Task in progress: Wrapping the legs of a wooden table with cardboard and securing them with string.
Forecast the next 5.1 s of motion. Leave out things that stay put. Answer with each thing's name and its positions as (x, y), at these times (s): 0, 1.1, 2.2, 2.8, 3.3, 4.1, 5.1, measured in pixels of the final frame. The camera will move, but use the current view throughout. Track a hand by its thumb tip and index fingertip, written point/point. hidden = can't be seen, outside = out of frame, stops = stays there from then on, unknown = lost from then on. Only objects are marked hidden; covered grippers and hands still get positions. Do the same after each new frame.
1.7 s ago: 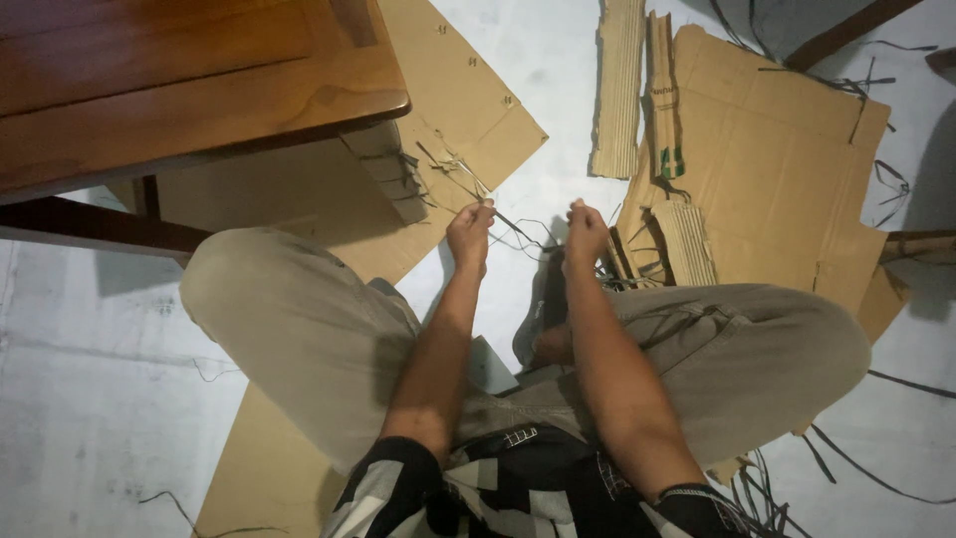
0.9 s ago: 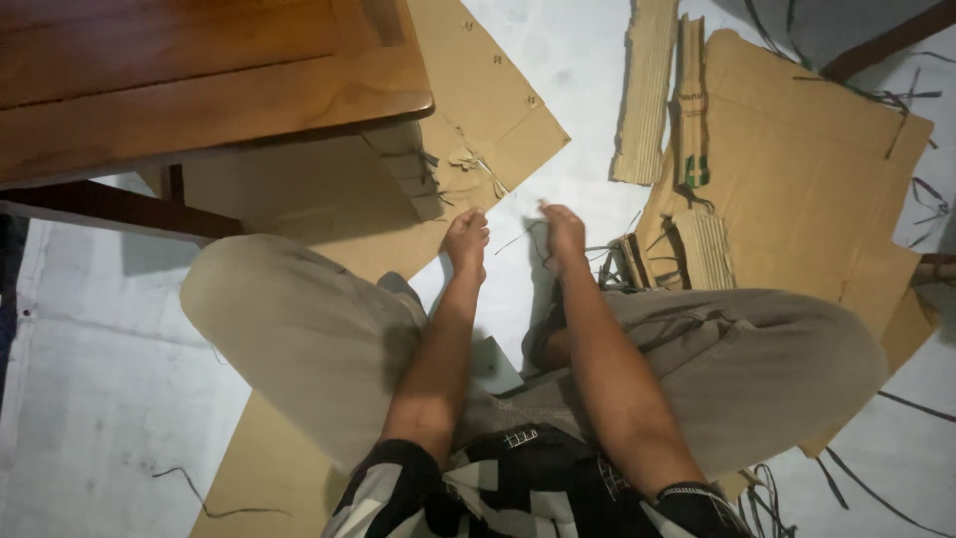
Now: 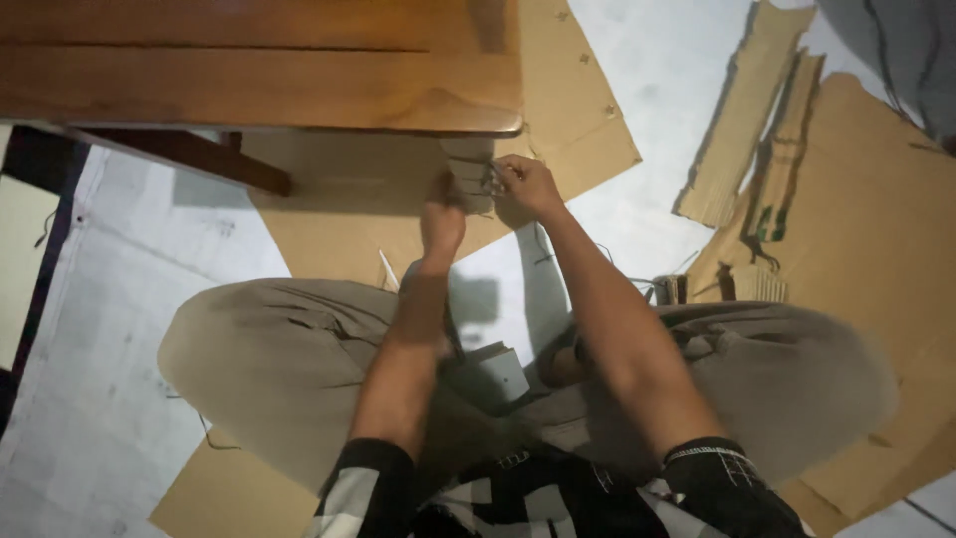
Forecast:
black string tie: (481, 187) (488, 203) (486, 228) (491, 217) stops
left hand: (454, 204)/(459, 209) (470, 215)/(466, 210) (487, 211)/(483, 210) (492, 216)/(489, 213) (497, 224)/(496, 218) (494, 228)/(488, 214) (489, 226)/(488, 229)
right hand: (500, 172)/(494, 168) (508, 205)/(506, 204) (492, 240)/(490, 239) (490, 217)/(491, 207) (486, 217)/(492, 214) (495, 213)/(496, 215) (503, 227)/(494, 219)

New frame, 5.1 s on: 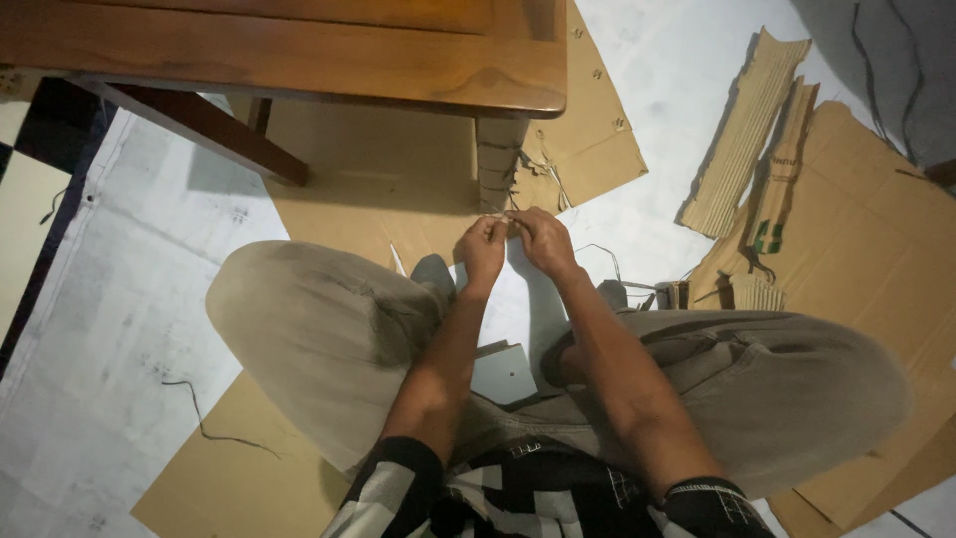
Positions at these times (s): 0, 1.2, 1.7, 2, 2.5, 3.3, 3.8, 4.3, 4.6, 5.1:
right hand: (517, 225)/(510, 218) (511, 223)/(510, 219) (522, 216)/(523, 212) (522, 201)/(527, 202) (526, 196)/(530, 199) (508, 218)/(503, 211) (502, 220)/(504, 216) (504, 224)/(505, 225) (502, 218)/(502, 220) (506, 219)/(511, 214)

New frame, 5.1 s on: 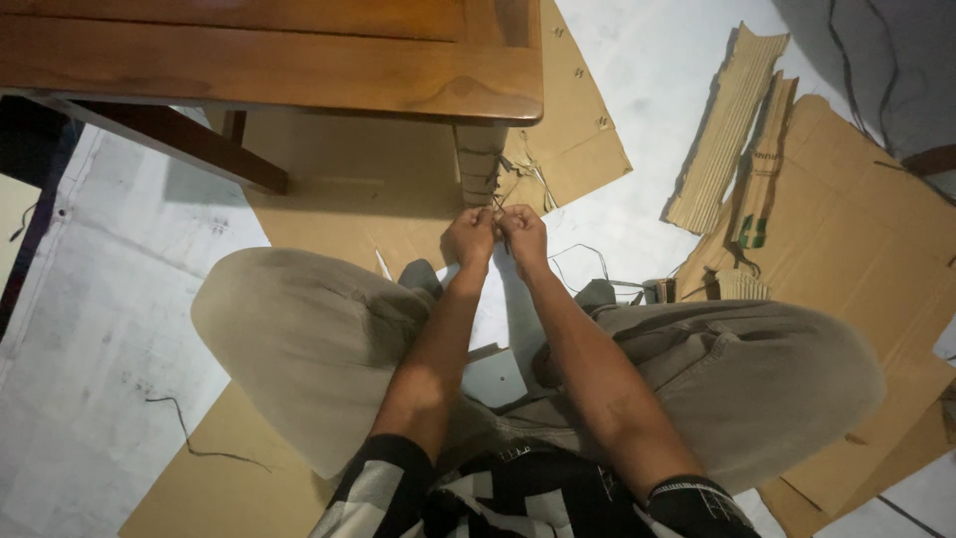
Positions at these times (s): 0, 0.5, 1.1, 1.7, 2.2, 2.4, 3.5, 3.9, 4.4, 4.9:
left hand: (488, 211)/(486, 214) (488, 210)/(485, 213) (491, 220)/(490, 213) (483, 220)/(484, 217) (482, 217)/(481, 216) (481, 217)/(480, 215) (497, 210)/(490, 210) (498, 210)/(493, 217) (498, 223)/(493, 217) (503, 228)/(506, 213)
right hand: (498, 218)/(502, 213) (498, 217)/(495, 210) (498, 217)/(497, 213) (512, 211)/(512, 208) (515, 201)/(517, 205) (513, 203)/(515, 206) (501, 239)/(500, 236) (502, 242)/(500, 241) (512, 246)/(507, 248) (517, 251)/(512, 247)

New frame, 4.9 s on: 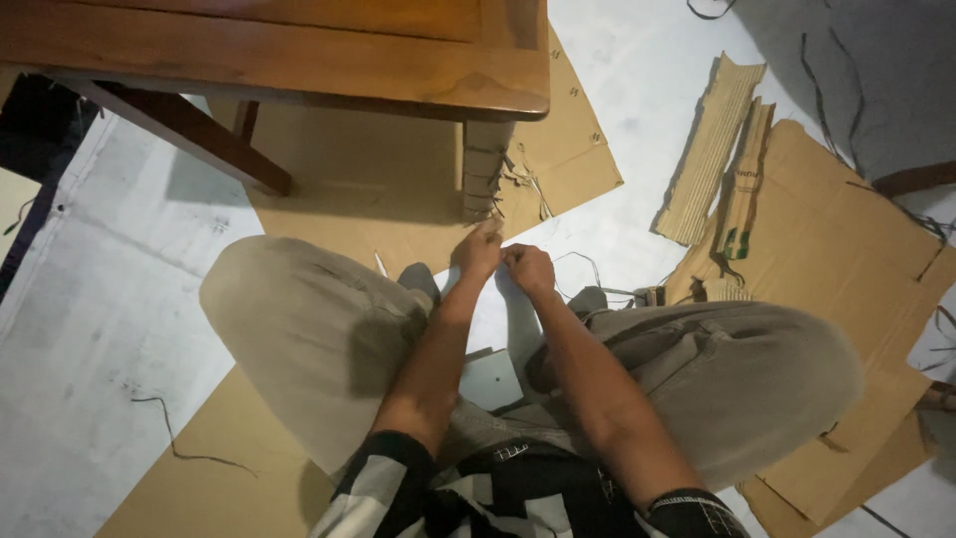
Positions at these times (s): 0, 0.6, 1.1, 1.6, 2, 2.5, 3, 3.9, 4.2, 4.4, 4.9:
wooden table: (287, 51) (287, 51) (319, 48) (344, 41) (366, 24) outside outside outside outside (478, 3) (482, 13)
large flat cardboard sheet: (408, 158) (408, 158) (408, 158) (408, 158) (408, 158) (422, 129) (443, 108) (451, 102) (457, 90) (457, 91) (456, 105)
left hand: (497, 236)/(499, 223) (472, 228)/(475, 223) (469, 184)/(454, 178) (492, 180)/(484, 168) (514, 172)/(510, 153) (368, 160)/(361, 149) (303, 93)/(298, 61) (412, 95)/(408, 70) (451, 124)/(449, 92) (463, 144)/(453, 103) (478, 165)/(472, 145)
right hand: (510, 258)/(504, 255) (529, 209)/(526, 207) (484, 163)/(528, 124) (486, 164)/(535, 122) (519, 143)/(554, 118) (613, 38)/(656, 8) outside outside outside outside (631, 8)/(614, 5)

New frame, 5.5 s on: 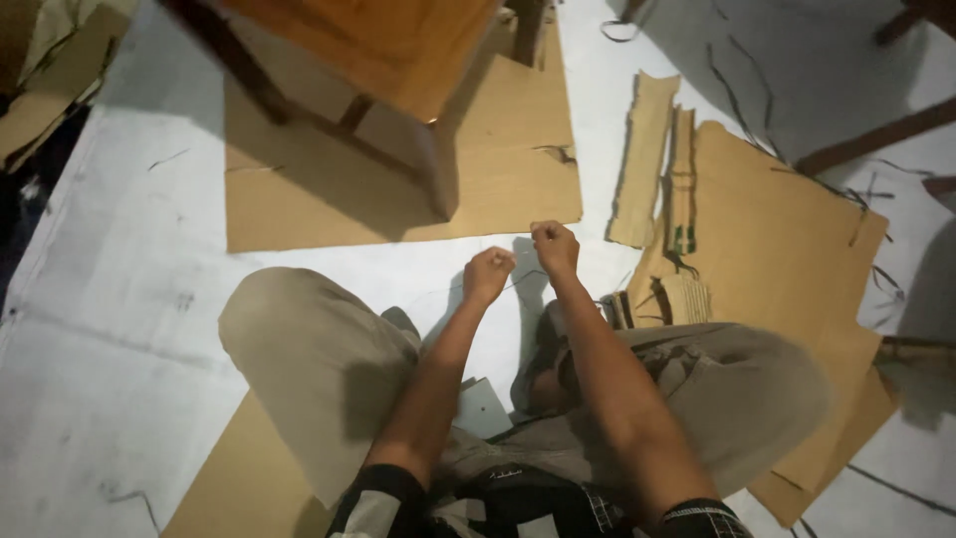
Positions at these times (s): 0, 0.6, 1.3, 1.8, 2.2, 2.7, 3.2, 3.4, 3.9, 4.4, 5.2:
wide corrugated cardboard strip: (642, 160) (642, 160) (580, 212) (498, 245) (440, 221) (434, 216) (439, 208) (439, 210) (460, 209) stops
thin black string strand: (530, 273) (561, 264) (533, 327) stops
left hand: (513, 262)/(511, 258) (513, 294)/(514, 292) (500, 267)/(500, 264) (480, 274)/(486, 260) (427, 242)/(419, 233) (437, 232)/(428, 230) (431, 230)/(419, 228) (429, 236)/(413, 230) (440, 255)/(431, 250) (495, 271)/(492, 264) (544, 288)/(543, 281)
right hand: (533, 227)/(535, 228) (598, 245)/(601, 239) (545, 280)/(542, 255) (512, 296)/(512, 291) (459, 261)/(472, 234) (450, 248)/(460, 219) (448, 241)/(463, 218) (449, 242)/(465, 221) (485, 244)/(489, 240) (510, 273)/(509, 274) (547, 286)/(543, 284)

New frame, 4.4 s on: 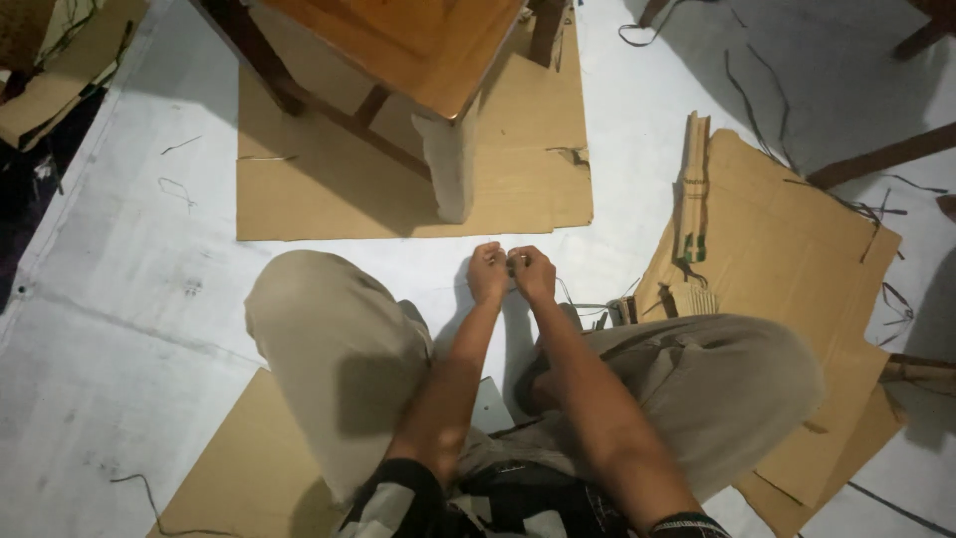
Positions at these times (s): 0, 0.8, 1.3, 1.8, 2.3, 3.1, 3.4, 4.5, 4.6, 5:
black string tie: hidden hidden hidden hidden (649, 328) (647, 340) (643, 343) (618, 270) (598, 270) (562, 273)
left hand: (500, 251)/(497, 245) (548, 270)/(547, 263) (612, 313)/(613, 305) (630, 328)/(632, 321) (630, 321)/(631, 315) (629, 328)/(636, 317) (621, 328)/(631, 322) (623, 279)/(625, 281) (596, 269)/(597, 272) (565, 279)/(567, 281)
right hand: (515, 253)/(514, 254) (550, 268)/(547, 267) (616, 319)/(611, 315) (690, 365)/(680, 369) (655, 347)/(654, 341) (670, 351)/(664, 341) (646, 361)/(639, 355) (640, 298)/(631, 300) (630, 297)/(625, 305) (585, 299)/(580, 298)

